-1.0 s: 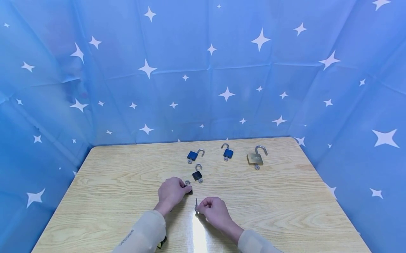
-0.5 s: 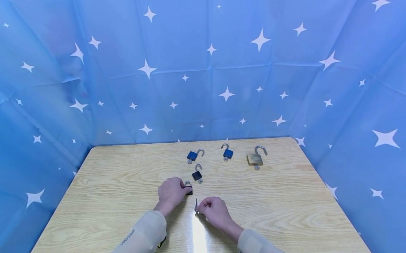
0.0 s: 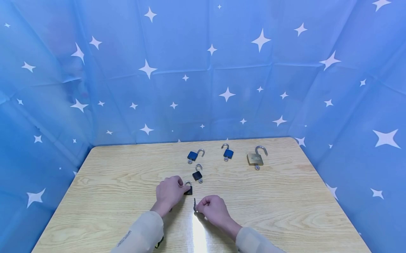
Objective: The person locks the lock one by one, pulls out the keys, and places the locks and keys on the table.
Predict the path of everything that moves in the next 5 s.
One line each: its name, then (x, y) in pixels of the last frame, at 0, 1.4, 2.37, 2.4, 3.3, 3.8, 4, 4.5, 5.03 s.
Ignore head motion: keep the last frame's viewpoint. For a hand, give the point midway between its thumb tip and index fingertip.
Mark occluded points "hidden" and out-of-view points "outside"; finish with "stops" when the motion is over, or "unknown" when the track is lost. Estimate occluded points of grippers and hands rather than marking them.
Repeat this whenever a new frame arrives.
left hand: (191, 188) (180, 185) (183, 185) (184, 185) (199, 178) (203, 177) (204, 177) stops
right hand: (202, 209) (198, 208) (198, 207) (198, 207) (228, 191) (234, 188) stops

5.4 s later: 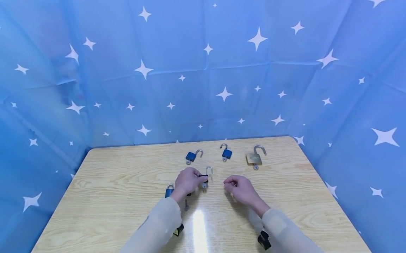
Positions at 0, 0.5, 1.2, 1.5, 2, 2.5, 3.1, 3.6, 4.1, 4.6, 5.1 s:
small black padlock: (204, 179) (207, 185) (209, 189) (210, 190) (210, 191) (210, 192) (210, 193) (210, 193) (210, 193) (207, 190) (204, 186)
small silver key: (205, 186) (207, 194) (209, 198) (210, 200) (210, 200) (210, 201) (210, 201) (211, 202) (210, 201) (208, 198) (205, 195)
left hand: (209, 180) (212, 186) (214, 190) (215, 191) (216, 192) (216, 193) (216, 193) (216, 193) (215, 193) (213, 189) (209, 185)
right hand: (230, 185) (224, 176) (218, 179) (215, 180) (213, 180) (213, 181) (213, 183) (213, 185) (212, 183) (218, 184) (213, 195)

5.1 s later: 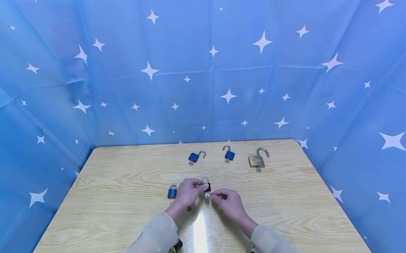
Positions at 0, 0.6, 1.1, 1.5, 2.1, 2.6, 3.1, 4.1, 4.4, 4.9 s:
small silver key: (207, 195) (208, 195) (207, 196) (208, 197) (209, 198) (208, 201) (208, 205) stops
left hand: (212, 186) (212, 186) (211, 186) (212, 187) (213, 187) (212, 185) (206, 187) (206, 192) stops
right hand: (216, 196) (214, 194) (213, 195) (212, 197) (214, 201) (213, 205) (214, 209) (218, 209) stops

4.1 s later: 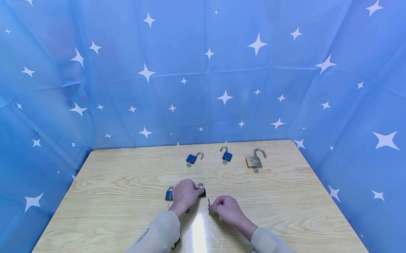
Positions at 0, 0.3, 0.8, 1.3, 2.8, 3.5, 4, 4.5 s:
left hand: (204, 193) (204, 193) (204, 194) (202, 189) (189, 188) (190, 189) (190, 188) (191, 180)
right hand: (216, 210) (217, 210) (217, 211) (215, 212) (210, 208) (211, 207) (218, 203) (230, 192)

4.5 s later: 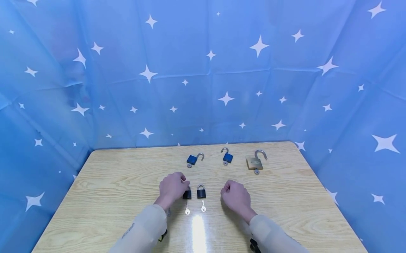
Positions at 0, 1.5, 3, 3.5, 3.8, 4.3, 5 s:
large blue padlock: (192, 160) (193, 159) (192, 163) (194, 166) (199, 172) (208, 183) (211, 186)
round-headed silver key: (189, 166) hidden hidden (192, 175) (198, 181) (207, 192) (211, 197)
left hand: (191, 181) (195, 162) (195, 165) (197, 166) (203, 172) (211, 183) (216, 187)
right hand: (230, 193) (237, 185) (234, 187) (232, 186) (230, 183) (226, 171) (222, 172)

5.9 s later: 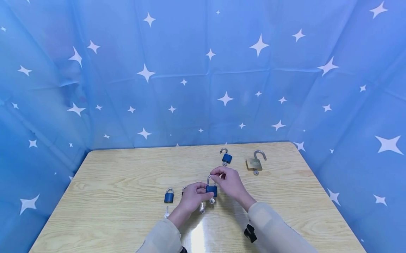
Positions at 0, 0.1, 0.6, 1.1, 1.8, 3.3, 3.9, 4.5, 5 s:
right hand: (216, 176) (216, 176) (216, 177) (218, 179) (218, 184) (221, 198) stops

